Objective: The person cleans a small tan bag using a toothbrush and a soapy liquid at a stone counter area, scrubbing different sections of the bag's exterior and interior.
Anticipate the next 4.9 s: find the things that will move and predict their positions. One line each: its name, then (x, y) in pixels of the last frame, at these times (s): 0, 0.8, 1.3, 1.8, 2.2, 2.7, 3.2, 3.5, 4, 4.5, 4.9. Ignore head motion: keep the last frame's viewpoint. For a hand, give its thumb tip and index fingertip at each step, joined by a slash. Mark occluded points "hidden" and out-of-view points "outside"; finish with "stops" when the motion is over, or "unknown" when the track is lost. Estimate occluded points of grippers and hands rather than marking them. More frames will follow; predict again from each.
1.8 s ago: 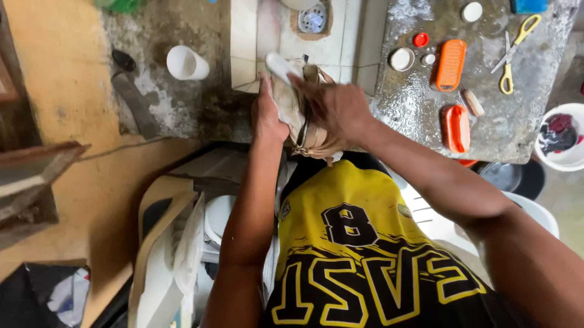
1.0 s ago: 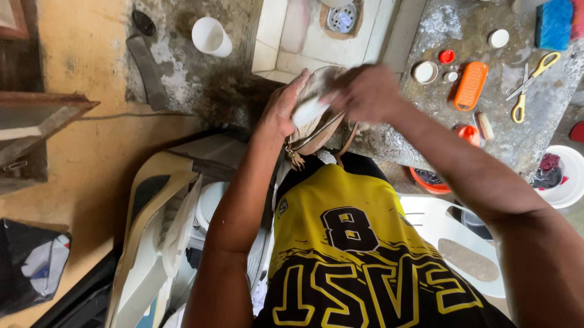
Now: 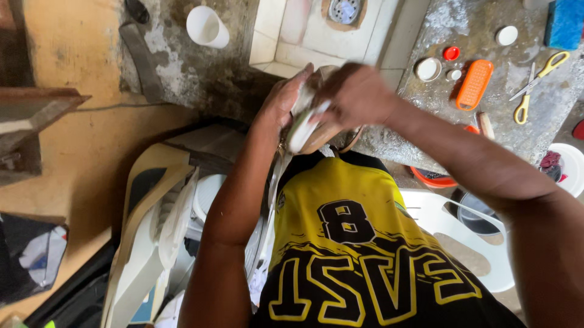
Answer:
small tan bag with beige lining: (319, 114) (321, 119) (313, 119) (307, 118) (315, 118) (311, 120) (305, 116) (309, 118) (324, 113) (321, 113) (331, 117)
white and green scrub brush: (315, 117) (331, 89) outside outside (338, 71) (320, 102) (368, 56) (335, 66) (358, 52) (364, 85) (332, 113)
left hand: (307, 69)/(317, 81) (311, 74)/(323, 90) (298, 75)/(309, 86) (282, 72)/(300, 88) (263, 54)/(304, 77) (270, 52)/(307, 79) (273, 57)/(304, 82) (299, 69)/(310, 94) (309, 105)/(306, 93) (316, 105)/(301, 103) (318, 115)/(303, 111)
right hand: (321, 115)/(334, 95) (323, 107)/(331, 79) outside outside (336, 75)/(361, 66) (320, 102)/(336, 89) (359, 61)/(368, 66) (330, 94)/(332, 94) (343, 90)/(348, 88) (361, 117)/(364, 85) (355, 139)/(343, 104)

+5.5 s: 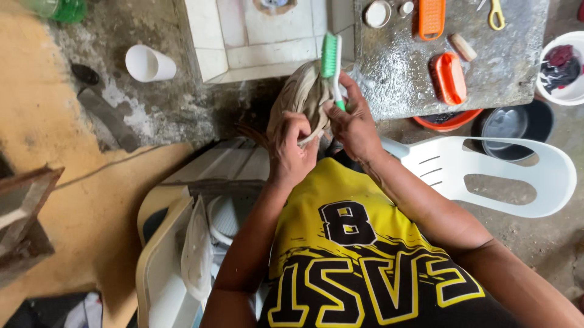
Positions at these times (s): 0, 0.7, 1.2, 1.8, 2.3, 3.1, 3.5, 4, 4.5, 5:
small tan bag with beige lining: (301, 102) (294, 107) (292, 104) (287, 92) (289, 89) (279, 68) (288, 73) (283, 70) (289, 76) (289, 58)
white and green scrub brush: (335, 77) (315, 66) (279, 52) (319, 46) (330, 50) (296, 114) (303, 123) (279, 61) (301, 119) (279, 65)
left hand: (319, 132)/(308, 126) (272, 84)/(269, 89) (265, 86)/(266, 87) (262, 91)/(260, 88) (253, 69)/(260, 73) (232, 59)/(238, 50) (239, 68)/(257, 60) (243, 79)/(259, 68) (244, 65)/(262, 54) (246, 63)/(264, 52)
right hand: (328, 104)/(336, 71) (310, 103)/(317, 64) (288, 90)/(286, 44) (307, 84)/(312, 44) (335, 88)/(334, 55) (312, 145)/(303, 99) (318, 152)/(304, 108) (300, 114)/(290, 70) (314, 145)/(302, 104) (300, 106)/(286, 57)

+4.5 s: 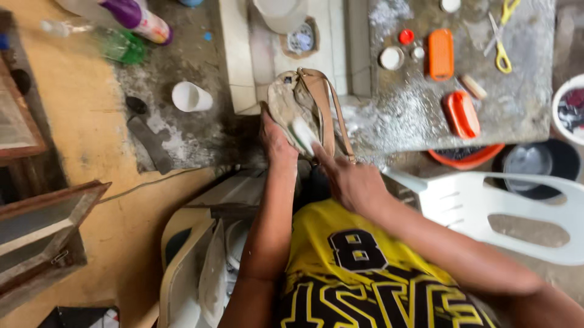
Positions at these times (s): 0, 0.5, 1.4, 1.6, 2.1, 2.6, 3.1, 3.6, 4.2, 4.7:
small tan bag with beige lining: (303, 111) (303, 96) (307, 95) (301, 89) (295, 70) (289, 62) (295, 71) (296, 77) (310, 73) (297, 83)
white and green scrub brush: (313, 146) (293, 102) outside (266, 61) (297, 102) (275, 76) (258, 71) (307, 117) (283, 76) (308, 55)
left hand: (264, 104)/(279, 94) (266, 103)/(281, 93) (263, 78)/(277, 74) (259, 74)/(276, 69) (247, 70)/(267, 59) (248, 73)/(263, 56) (247, 83)/(265, 67) (249, 70)/(274, 61) (261, 72)/(285, 67) (247, 73)/(270, 60)
right hand: (327, 169)/(313, 133) (312, 135)/(298, 94) outside (292, 88)/(272, 56) (327, 127)/(298, 96) (304, 112)/(273, 78) (288, 103)/(263, 69) (323, 137)/(300, 107) (305, 120)/(290, 79) (330, 88)/(316, 52)

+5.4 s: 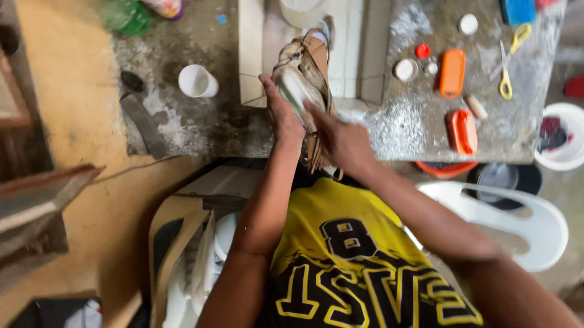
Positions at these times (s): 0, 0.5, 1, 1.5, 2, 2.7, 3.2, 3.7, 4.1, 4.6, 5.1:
small tan bag with beige lining: (303, 89) (295, 87) (313, 112) (316, 120) (316, 116) (297, 103) (294, 100) (291, 117) (319, 113) (300, 113) (298, 109)
white and green scrub brush: (306, 106) (290, 57) (349, 84) (356, 94) (348, 93) (309, 131) (319, 132) (295, 87) (350, 86) (337, 96) (341, 100)
left hand: (256, 79)/(271, 78) (248, 76)/(269, 73) (292, 90)/(287, 83) (300, 130)/(293, 127) (293, 121)/(285, 117) (261, 105)/(259, 102) (262, 104)/(264, 95) (264, 103)/(269, 98) (294, 113)/(292, 104) (298, 112)/(277, 105) (305, 112)/(287, 108)
right hand: (317, 130)/(305, 100) (299, 97)/(297, 54) (350, 114)/(354, 89) (351, 118)/(357, 97) (341, 121)/(350, 99) (325, 166)/(317, 132) (331, 161)/(323, 130) (312, 117)/(311, 80) (345, 115)/(347, 115) (328, 122)/(333, 125) (324, 129)/(334, 128)

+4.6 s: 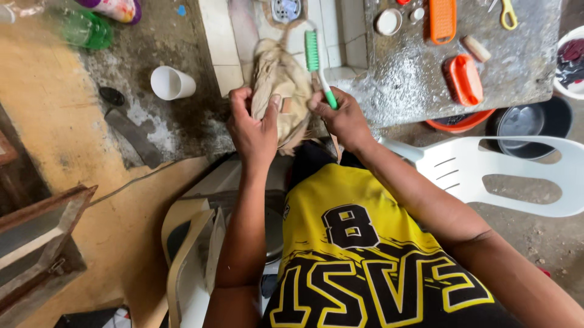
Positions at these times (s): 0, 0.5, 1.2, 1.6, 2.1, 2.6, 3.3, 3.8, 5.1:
small tan bag with beige lining: (281, 96) (281, 91) (288, 96) (289, 96) (278, 103) (268, 107) (281, 92) (267, 87) (266, 82)
white and green scrub brush: (319, 71) (328, 75) (328, 72) (330, 50) (350, 57) (326, 57) (259, 89) (294, 131) outside
left hand: (276, 95)/(254, 90) (286, 94)/(267, 91) (279, 94)/(261, 89) (269, 118)/(260, 119) (250, 110)/(239, 110) (224, 109)/(227, 100) (235, 97)/(252, 87) (222, 92)/(242, 78) (221, 75)/(231, 70)
right hand: (313, 101)/(320, 103) (314, 109)/(324, 106) (317, 106)/(327, 105) (305, 97)/(326, 94) (316, 96)/(335, 98) (328, 79)/(326, 85) (283, 127)/(269, 95) (307, 143)/(292, 116) outside

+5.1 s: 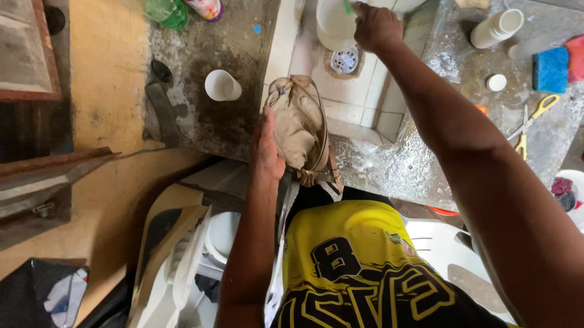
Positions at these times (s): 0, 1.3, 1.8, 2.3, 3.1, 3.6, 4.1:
small tan bag with beige lining: (297, 128) (316, 102) (306, 101) (298, 97) (286, 103) (286, 111) (297, 137)
white and green scrub brush: (352, 9) (292, 102) (315, 136) (321, 136) (345, 158) (314, 160) (343, 114)
left hand: (264, 112)/(269, 106) (263, 89)/(280, 85) (251, 93)/(276, 83) (250, 100)/(276, 86) (253, 107)/(269, 94) (245, 114)/(263, 99) (275, 119)/(271, 122)
right hand: (359, 22)/(356, 7) (303, 137)/(299, 103) (321, 155)/(312, 128) (331, 170)/(325, 140) (351, 176)/(348, 154) (324, 176)/(320, 152) (325, 143)/(338, 145)

